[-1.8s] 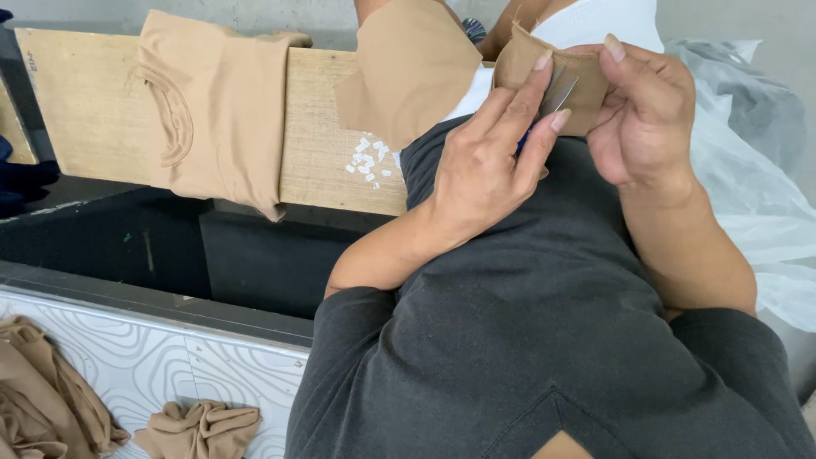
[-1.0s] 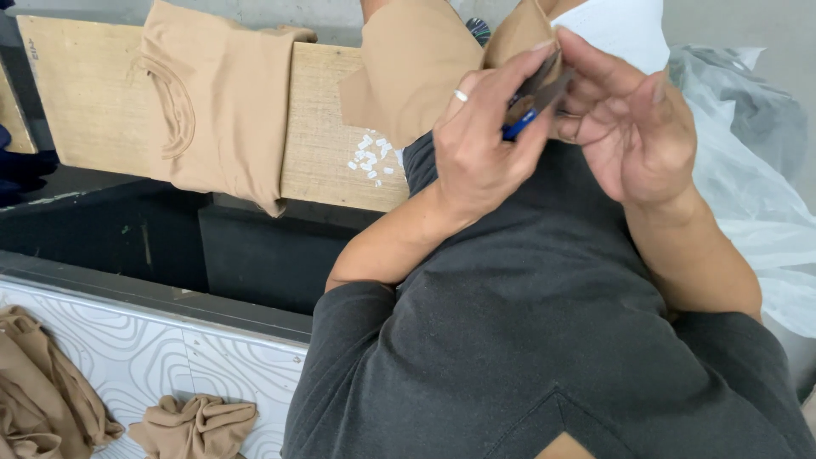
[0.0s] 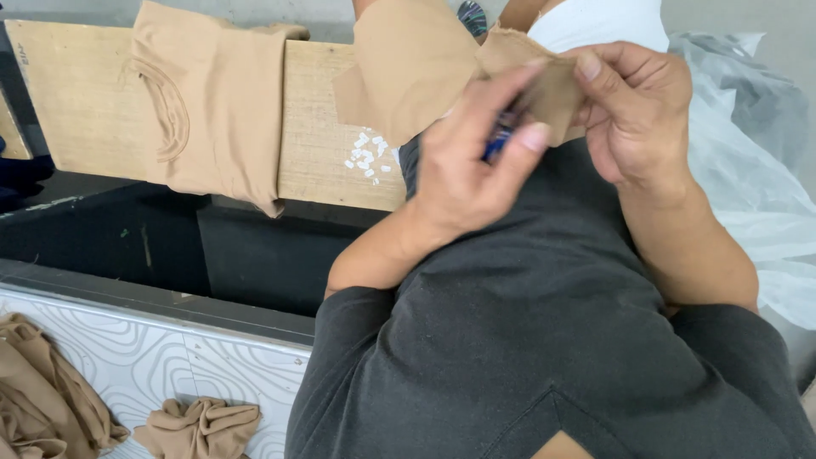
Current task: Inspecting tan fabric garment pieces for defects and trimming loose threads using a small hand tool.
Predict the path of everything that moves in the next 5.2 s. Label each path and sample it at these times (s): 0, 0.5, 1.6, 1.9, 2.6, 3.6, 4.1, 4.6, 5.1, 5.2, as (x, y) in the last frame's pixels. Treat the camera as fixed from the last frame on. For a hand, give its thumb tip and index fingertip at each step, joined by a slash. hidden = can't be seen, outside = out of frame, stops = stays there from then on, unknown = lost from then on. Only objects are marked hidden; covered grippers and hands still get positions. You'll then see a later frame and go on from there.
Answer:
blue-handled thread snips: (507, 124) (551, 105) (552, 95) (549, 94) (545, 97) (527, 133) (497, 105) (526, 94) (488, 69) (481, 66)
tan fabric piece with ribbed edge: (538, 79) (516, 60) (511, 54) (511, 54) (507, 49) (526, 81) (546, 68) (547, 68) (547, 93) (547, 93)
left hand: (530, 123)/(524, 66) (562, 117)/(545, 63) (560, 108)/(542, 53) (555, 109)/(540, 54) (564, 103)/(537, 51) (548, 136)/(527, 94) (517, 83)/(524, 59) (549, 69)/(548, 60) (514, 49)/(515, 68) (505, 45)/(509, 60)
right hand: (585, 56)/(566, 62) (602, 54)/(565, 55) (597, 46)/(564, 66) (594, 48)/(560, 66) (580, 72)/(559, 67) (581, 69)/(558, 58) (575, 51)/(569, 40) (571, 59)/(561, 44) (572, 66)/(566, 73) (579, 62)/(568, 70)

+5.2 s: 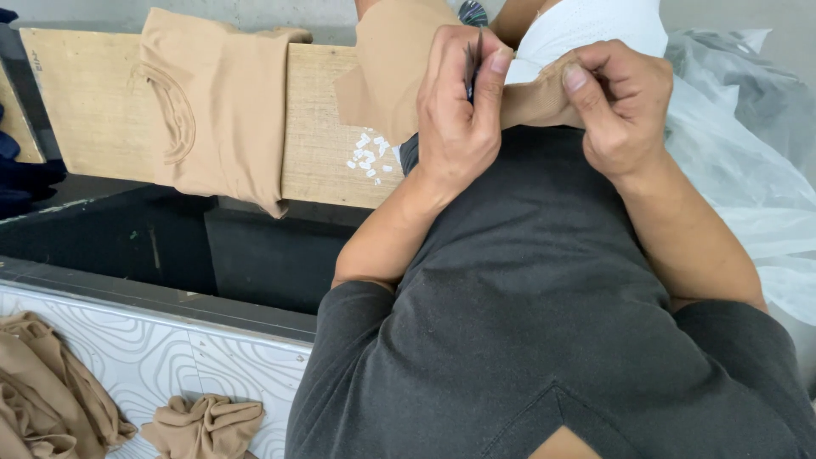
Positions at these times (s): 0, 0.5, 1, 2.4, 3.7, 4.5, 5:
blue-handled thread snips: (472, 71) (527, 99) (419, 59) (490, 87) hidden (526, 198) (499, 56)
tan fabric piece with ribbed edge: (538, 97) (547, 104) (533, 98) (538, 101) (510, 102) (512, 93) (559, 89)
left hand: (493, 51)/(499, 65) (523, 70)/(539, 61) (432, 33)/(433, 37) (519, 61)/(516, 86) (541, 138)/(539, 158) (550, 142)/(543, 188) (554, 48)/(546, 55)
right hand: (570, 66)/(560, 74) (560, 69)/(548, 73) (569, 71)/(567, 86) (526, 82)/(532, 91) (512, 89)/(524, 90) (505, 69)/(510, 61) (607, 23)/(576, 27)

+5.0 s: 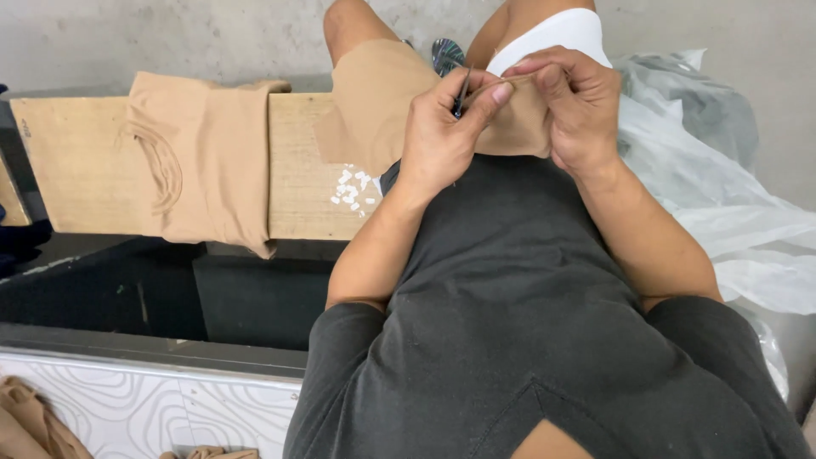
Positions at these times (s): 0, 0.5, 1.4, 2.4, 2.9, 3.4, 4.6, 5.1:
blue-handled thread snips: (459, 98) (430, 89) (515, 114) (511, 109) (513, 110) (515, 112) (517, 106) (521, 113)
tan fabric piece with ribbed edge: (515, 121) (508, 111) (524, 104) (520, 101) (521, 98) (519, 99) (503, 92) (504, 94)
left hand: (505, 88)/(500, 94) (467, 77)/(450, 48) (528, 130)/(507, 75) (521, 124)/(502, 69) (522, 125)/(502, 71) (525, 128)/(505, 73) (528, 116)/(500, 66) (527, 123)/(508, 75)
right hand: (547, 65)/(523, 69) (529, 78)/(522, 77) (545, 76)/(520, 77) (541, 80)/(525, 91) (543, 72)/(525, 85) (543, 79)/(529, 104) (536, 82)/(529, 102) (543, 78)/(520, 76)

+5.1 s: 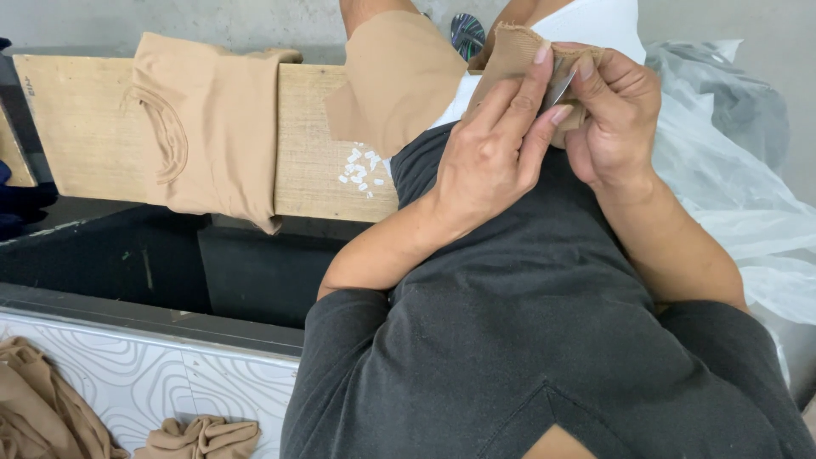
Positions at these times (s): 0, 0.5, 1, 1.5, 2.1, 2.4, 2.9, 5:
blue-handled thread snips: (553, 97) (553, 95) (549, 90) (547, 88) (466, 93) (518, 102) (490, 95) hidden
tan fabric piece with ribbed edge: (535, 74) (534, 75) (530, 71) (513, 64) (542, 95) (551, 107) (539, 121) (554, 75)
left hand: (557, 108)/(544, 54) (559, 108)/(544, 51) (555, 103)/(540, 46) (564, 97)/(541, 42) (506, 87)/(478, 31) (523, 83)/(542, 62) (516, 84)/(515, 97) unknown
right hand: (580, 58)/(554, 55) (578, 63)/(557, 51) (572, 65)/(553, 54) (566, 67)/(558, 75) (578, 59)/(566, 58) (568, 65)/(555, 67) (548, 94)/(552, 90) (609, 24)/(628, 9)

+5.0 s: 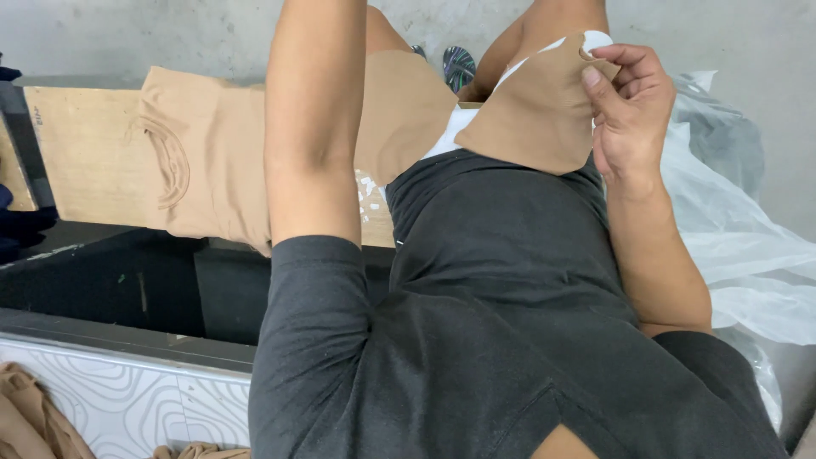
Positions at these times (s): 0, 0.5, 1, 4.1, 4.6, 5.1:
tan fabric piece with ribbed edge: (538, 112) (496, 103) (385, 103) hidden hidden (390, 60)
flat tan fabric piece: (402, 112) (402, 112) (402, 112) hidden hidden (281, 84)
right hand: (585, 68)/(601, 56) (537, 36)/(555, 54) (545, 18)/(552, 21) unknown

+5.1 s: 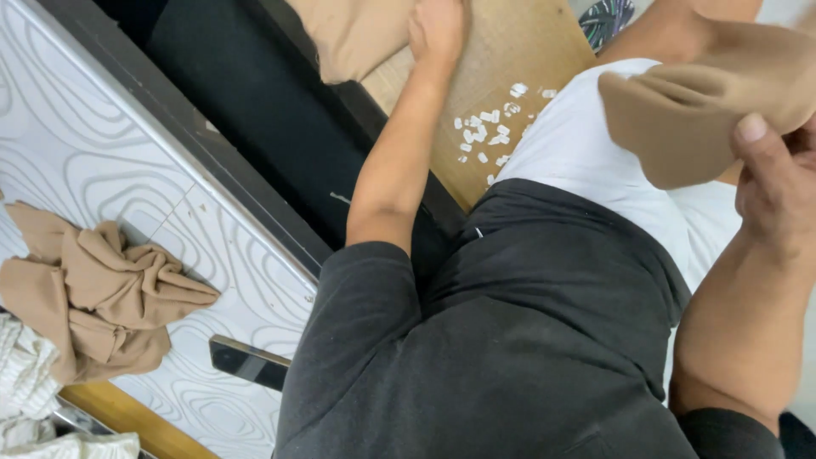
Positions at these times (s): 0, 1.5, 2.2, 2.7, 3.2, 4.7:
blue-handled thread snips: hidden (339, 130) (389, 164) (359, 159) hidden (381, 122)
tan fabric piece with ribbed edge: (695, 102) (419, 84) (418, 76) (376, 87) hidden hidden
flat tan fabric piece: (695, 102) (421, 88) (420, 81) (378, 91) hidden hidden
folded tan shirt: (357, 28) hidden (464, 82) (433, 82) (496, 40) (434, 32)
right hand: (752, 124)/(771, 71) (462, 0)/(501, 15) outside (510, 50)/outside (483, 125)/(473, 117) unknown

